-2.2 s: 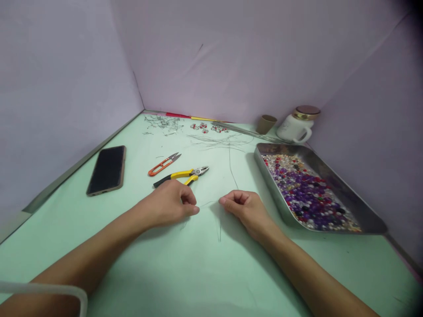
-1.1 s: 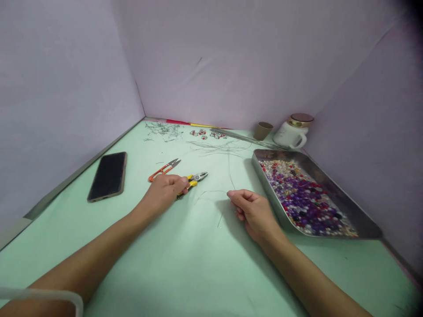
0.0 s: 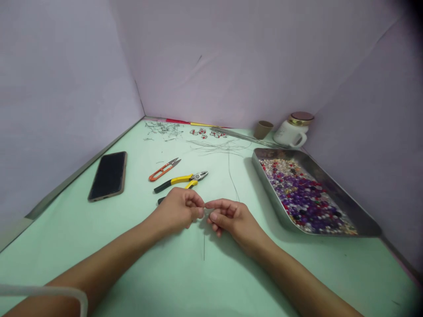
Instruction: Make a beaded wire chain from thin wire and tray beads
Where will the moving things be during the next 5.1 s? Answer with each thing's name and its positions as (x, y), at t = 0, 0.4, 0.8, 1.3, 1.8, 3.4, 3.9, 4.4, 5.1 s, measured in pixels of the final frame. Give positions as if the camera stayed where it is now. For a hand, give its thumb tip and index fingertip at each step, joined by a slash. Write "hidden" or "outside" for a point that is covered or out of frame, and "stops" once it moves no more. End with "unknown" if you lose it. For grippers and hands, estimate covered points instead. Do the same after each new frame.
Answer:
thin bent wire strands: (204, 211) (199, 208) (197, 206) (198, 210) (200, 213) (202, 210) (201, 209) (203, 209) (205, 208)
left hand: (205, 213)/(204, 212) (201, 207)/(199, 211) (195, 205)/(193, 209) (197, 208)/(194, 212) (200, 211)/(197, 215) (197, 211)/(205, 211) (199, 209)/(202, 213) (200, 210)/(200, 213) (206, 207)/(200, 213)
right hand: (207, 214)/(204, 208) (214, 203)/(209, 205) (214, 219)/(218, 225) (219, 212)/(218, 217) (216, 221)/(213, 227) unknown

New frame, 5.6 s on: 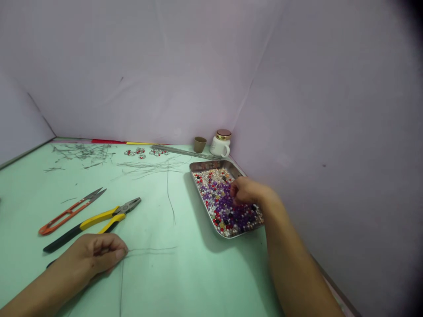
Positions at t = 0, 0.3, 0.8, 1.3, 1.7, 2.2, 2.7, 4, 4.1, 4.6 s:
thin bent wire strands: (128, 252) (127, 251) (128, 251) (128, 253) (125, 255) (123, 258) (110, 259) (104, 235) stops
left hand: (130, 249)/(123, 262) (130, 249)/(122, 262) (131, 250)/(123, 261) (130, 253)/(124, 261) (127, 254)/(122, 261) (122, 257)/(120, 264) (107, 260)/(108, 263) (90, 228)/(93, 234) (89, 228)/(91, 233) (84, 234)/(90, 237)
right hand: (239, 205)/(233, 202) (233, 219)/(228, 213) (226, 215)/(220, 209) (226, 210)/(217, 208) (225, 208)/(221, 208) (223, 195)/(225, 199) (144, 219)/(145, 216) (129, 252)/(131, 241) stops

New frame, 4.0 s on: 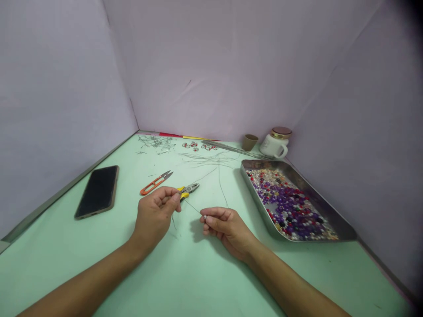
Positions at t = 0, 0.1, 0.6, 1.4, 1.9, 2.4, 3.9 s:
thin bent wire strands: (187, 203) (187, 203) (186, 203) (187, 203) (187, 203) (187, 204) (200, 233)
small white beads: (204, 218) (204, 218) (204, 218) (204, 218) (204, 218) (204, 218) (202, 230)
left hand: (180, 194)/(180, 199) (180, 194)/(179, 199) (179, 198)/(180, 201) (178, 196)/(180, 199) (178, 198)/(181, 201) (180, 200)/(182, 202) (199, 223)/(201, 233)
right hand: (205, 219)/(202, 213) (206, 220)/(202, 213) (205, 219)/(202, 213) (206, 219)/(202, 214) (206, 219)/(202, 215) (205, 218)/(201, 216) (197, 239)/(204, 240)

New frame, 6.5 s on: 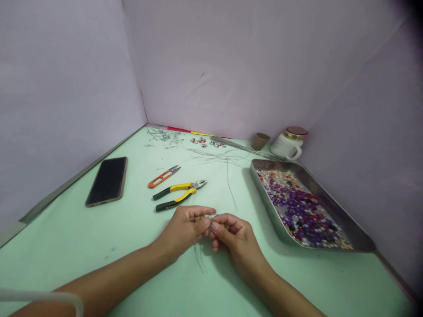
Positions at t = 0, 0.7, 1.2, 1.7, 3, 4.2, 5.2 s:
thin bent wire strands: (210, 222) (209, 215) (207, 225) (211, 228) (217, 214) (207, 226) (196, 239)
left hand: (215, 218)/(216, 215) (210, 216)/(208, 222) (210, 219)/(208, 225) (216, 226)/(212, 230) (200, 203)/(199, 207) (201, 220)/(194, 230) unknown
right hand: (211, 223)/(209, 227) (215, 215)/(206, 227) (211, 245)/(208, 256) (208, 265)/(206, 268) (216, 216)/(214, 223) (207, 231)/(210, 248) (205, 248)/(206, 263)

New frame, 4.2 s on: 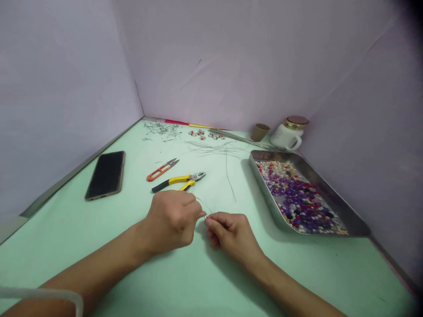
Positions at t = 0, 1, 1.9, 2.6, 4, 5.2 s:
thin bent wire strands: (206, 216) (195, 229) (208, 217) (207, 211) (203, 221) (206, 220)
right hand: (206, 221)/(209, 237) (204, 237)/(205, 251) (206, 216)/(208, 229) (208, 213)/(210, 225) (200, 222)/(202, 234) (208, 221)/(204, 230)

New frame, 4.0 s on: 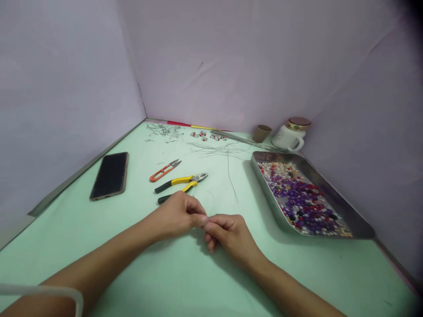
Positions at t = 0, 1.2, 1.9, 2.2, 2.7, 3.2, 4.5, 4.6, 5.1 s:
thin bent wire strands: (206, 221) (208, 220) (209, 211) (206, 212) (208, 216) (206, 224) (212, 210) (211, 210) (210, 216)
small white beads: hidden (207, 226) (210, 214) hidden hidden hidden (212, 214) (212, 215) (210, 219)
left hand: (206, 219)/(205, 225) (207, 218)/(205, 222) (203, 213)/(202, 218) (200, 211)/(199, 221) (204, 222)/(202, 226) (202, 212)/(214, 200) (197, 193)/(203, 195) (204, 205)/(208, 210) (210, 220)/(207, 219)
right hand: (202, 222)/(204, 234) (210, 221)/(206, 230) (208, 215)/(207, 219) (206, 213)/(206, 220) (211, 217)/(208, 225) (209, 230)/(208, 237) (213, 213)/(213, 223) (212, 214)/(212, 225) (210, 219)/(209, 229)

